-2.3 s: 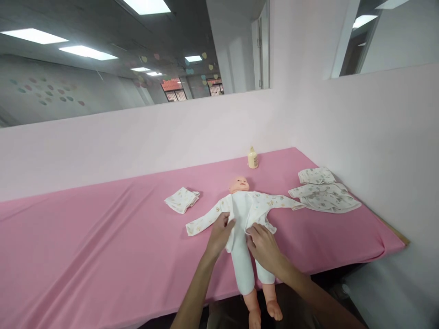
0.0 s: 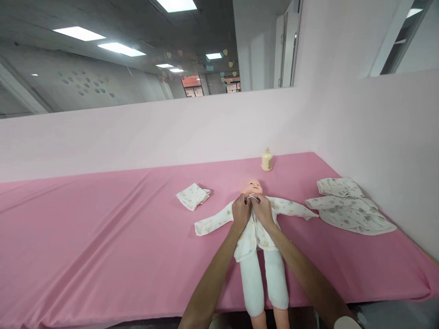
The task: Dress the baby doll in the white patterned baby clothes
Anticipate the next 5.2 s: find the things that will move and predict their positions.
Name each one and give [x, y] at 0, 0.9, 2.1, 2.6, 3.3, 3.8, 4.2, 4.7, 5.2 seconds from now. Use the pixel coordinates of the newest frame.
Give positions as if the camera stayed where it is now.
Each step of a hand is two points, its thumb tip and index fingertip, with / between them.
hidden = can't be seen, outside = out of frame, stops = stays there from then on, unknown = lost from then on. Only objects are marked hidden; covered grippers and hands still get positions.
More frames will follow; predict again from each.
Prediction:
left hand: [248, 199]/[250, 200] [249, 200]/[252, 200] [250, 201]/[252, 202] [249, 199]/[248, 203] [251, 207]/[251, 206] [251, 215]/[254, 213] [249, 214]/[252, 216] [250, 212]/[252, 213] [251, 211]/[254, 212]
right hand: [253, 198]/[248, 199] [258, 194]/[256, 194] [255, 203]/[249, 201] [254, 206]/[248, 200] [258, 214]/[256, 204] [260, 209]/[259, 207] [260, 209]/[258, 207] [268, 216]/[263, 213] [264, 213]/[260, 210]

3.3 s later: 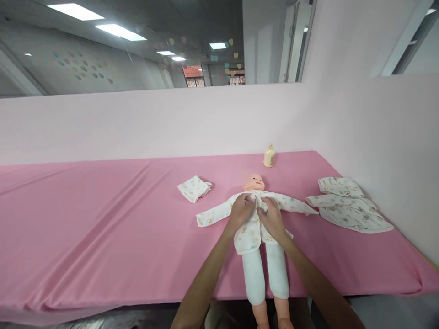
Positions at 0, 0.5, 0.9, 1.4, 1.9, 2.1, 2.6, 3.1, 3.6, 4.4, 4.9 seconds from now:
left hand: [254, 201]/[253, 200] [253, 209]/[256, 207] [251, 208]/[254, 210] [253, 206]/[255, 207] [253, 204]/[256, 206] [253, 204]/[257, 201] [254, 205]/[256, 205] [253, 210]/[257, 208] [255, 207]/[259, 212] [254, 202]/[257, 209] [257, 228]/[259, 221]
right hand: [260, 208]/[259, 198] [262, 203]/[262, 201] [262, 203]/[261, 201] [270, 210]/[265, 207] [267, 207]/[263, 204] [268, 206]/[263, 204] [267, 205]/[263, 203] [262, 210]/[255, 206] [264, 211]/[255, 206] [260, 214]/[254, 204] [273, 227]/[265, 217]

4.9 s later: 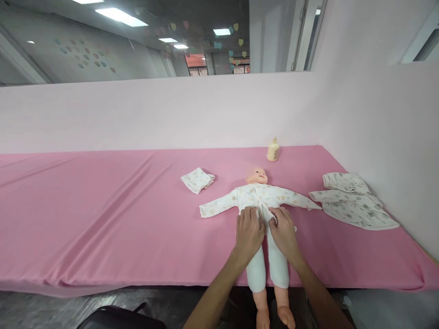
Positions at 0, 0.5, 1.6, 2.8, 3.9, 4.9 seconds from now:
white patterned baby shirt: [261, 204] [271, 205] [269, 206] [265, 206] [272, 206] [273, 209]
left hand: [257, 221]/[259, 214] [251, 216]/[257, 212] [257, 215]/[260, 218] [259, 211]/[257, 221] [259, 218]/[260, 211] [258, 240]/[258, 246]
right hand: [274, 221]/[266, 211] [274, 215]/[268, 212] [266, 216]/[260, 211] [264, 223]/[255, 213] [267, 232]/[265, 217] [272, 244]/[263, 243]

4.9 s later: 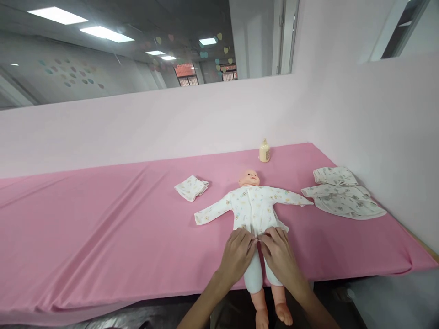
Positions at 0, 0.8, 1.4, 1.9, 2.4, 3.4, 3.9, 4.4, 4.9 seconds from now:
white patterned baby shirt: [254, 208] [247, 206] [250, 198] [261, 201] stops
white patterned baby pants: [191, 188] [191, 188] [189, 186] [204, 179] [255, 219] [242, 245] hidden hidden outside
left hand: [252, 241]/[253, 247] [225, 214]/[228, 213] [203, 195]/[202, 190] [198, 181]/[198, 185] [251, 228]/[241, 199] [224, 214]/[220, 216] [220, 208]/[208, 178] [230, 248]/[210, 251] outside
right hand: [266, 243]/[257, 243] [274, 200]/[273, 205] [268, 194]/[269, 194] [272, 192]/[271, 189] [256, 210]/[257, 216] [270, 233]/[264, 214] [294, 217]/[295, 224] [341, 204]/[354, 223] [313, 306]/[303, 282]

